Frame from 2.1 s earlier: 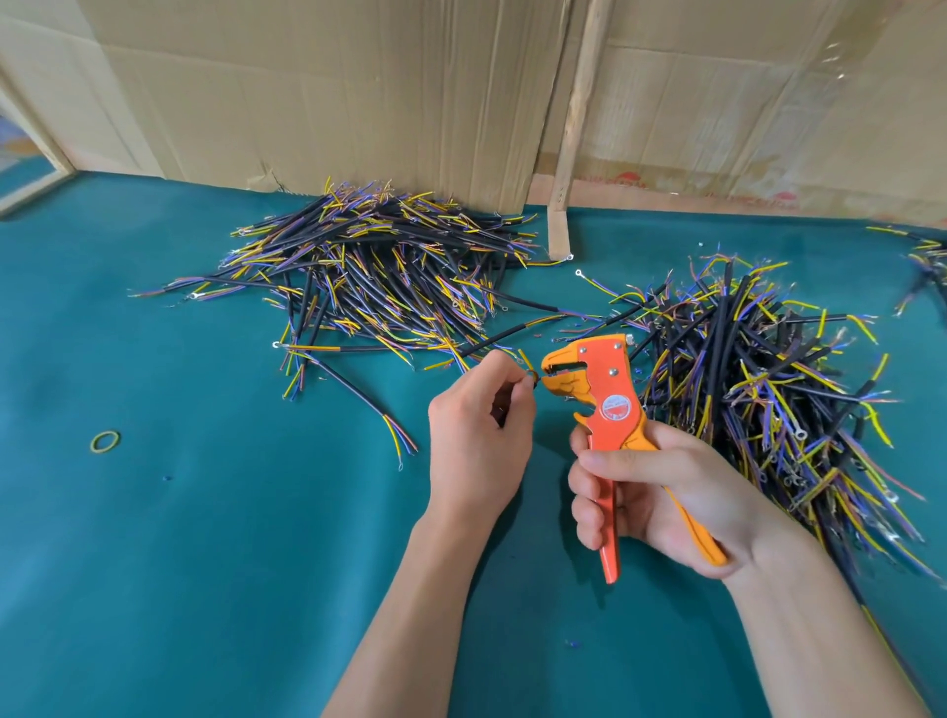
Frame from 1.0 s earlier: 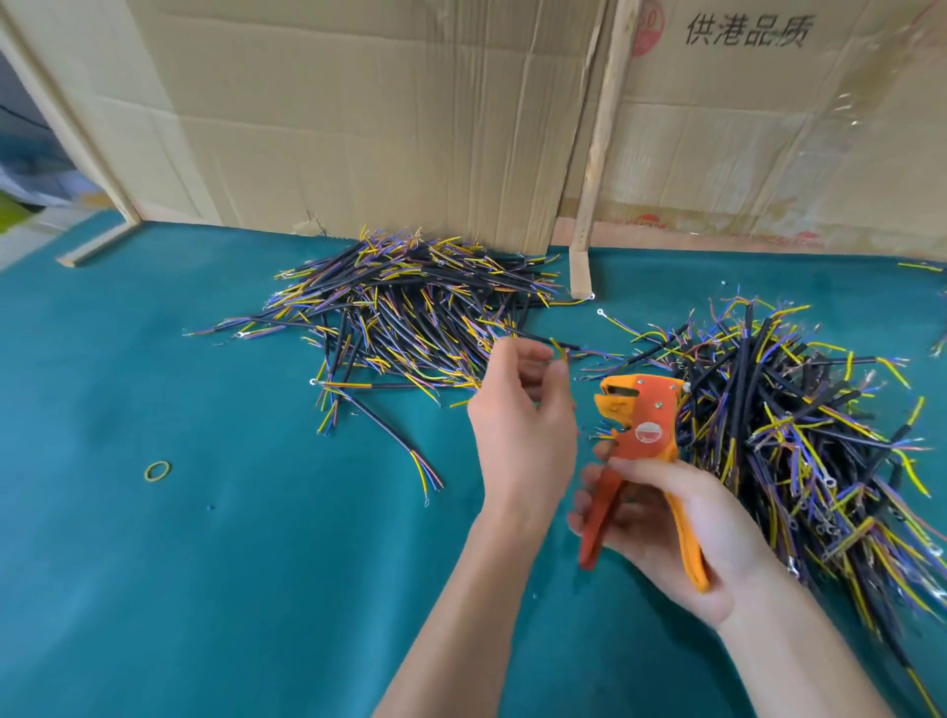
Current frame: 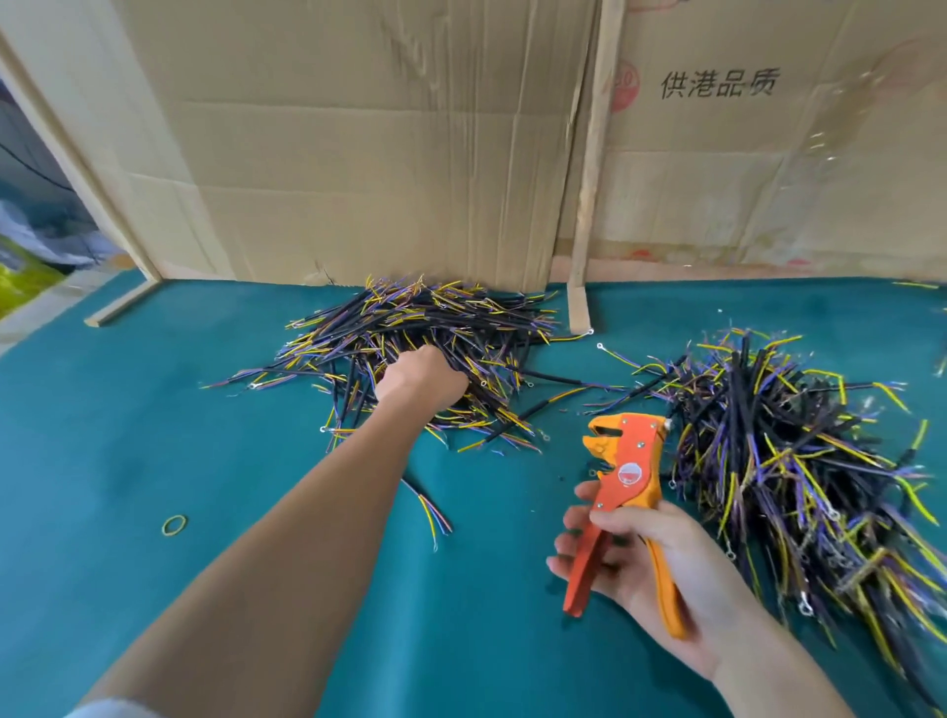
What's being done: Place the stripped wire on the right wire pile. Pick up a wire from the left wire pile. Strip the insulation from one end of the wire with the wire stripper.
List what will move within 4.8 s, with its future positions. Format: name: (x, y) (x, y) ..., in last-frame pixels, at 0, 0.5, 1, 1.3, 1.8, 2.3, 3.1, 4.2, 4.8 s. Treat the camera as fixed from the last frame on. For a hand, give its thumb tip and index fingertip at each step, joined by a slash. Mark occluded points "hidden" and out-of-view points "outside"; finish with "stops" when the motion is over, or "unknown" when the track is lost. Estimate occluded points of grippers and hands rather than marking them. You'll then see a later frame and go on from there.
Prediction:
orange wire stripper: (629, 480) (632, 479) (643, 473) (690, 453) (685, 457) (670, 465) (641, 469) (634, 492) (635, 488)
black wire with colored leads: hidden hidden (517, 375) (576, 466) (591, 464) (576, 456) (539, 445) (536, 455) (541, 448)
left hand: (461, 373)/(432, 381) (470, 378)/(460, 399) (516, 374)/(515, 386) (565, 482)/(580, 480) (595, 449)/(609, 464) (582, 454)/(568, 454) (561, 439)/(549, 451) (556, 463)/(538, 456) (551, 453)/(563, 450)
right hand: (593, 531)/(563, 496) (592, 526)/(567, 497) (602, 519)/(572, 489) (639, 496)/(605, 449) (632, 496)/(600, 434) (618, 504)/(587, 443) (596, 506)/(570, 452) (601, 537)/(566, 521) (600, 526)/(568, 513)

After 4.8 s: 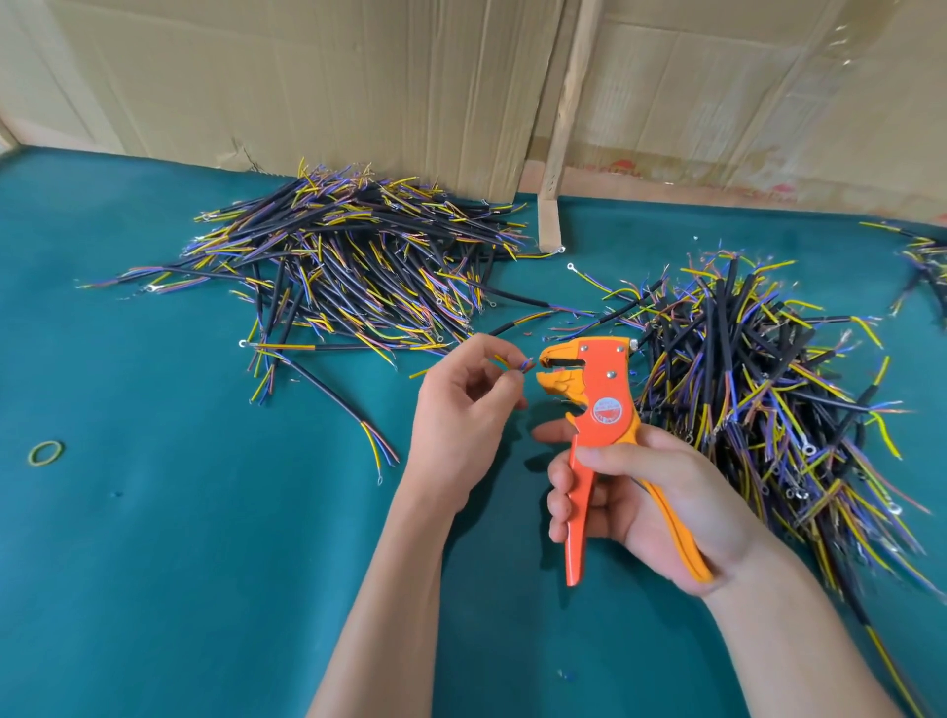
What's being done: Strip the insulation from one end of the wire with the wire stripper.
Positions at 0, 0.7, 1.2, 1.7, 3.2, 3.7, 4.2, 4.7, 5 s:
orange wire stripper: (607, 416) (613, 425) (614, 423) (607, 425) (616, 407) (648, 401) (606, 420) stops
black wire with colored leads: (503, 370) (509, 390) (510, 388) (509, 388) (500, 366) (499, 369) (498, 389) stops
left hand: (514, 376)/(528, 373) (518, 395)/(528, 387) (514, 392)/(522, 383) (513, 387)/(522, 383) (523, 354)/(526, 363) (518, 367)/(503, 364) (528, 388)/(525, 381) stops
right hand: (567, 455)/(530, 442) (571, 461)/(538, 461) (571, 450)/(539, 462) (564, 456)/(537, 464) (563, 442)/(539, 425) (600, 436)/(569, 416) (559, 468)/(542, 447) (559, 454)/(553, 449) (562, 458)/(552, 453)

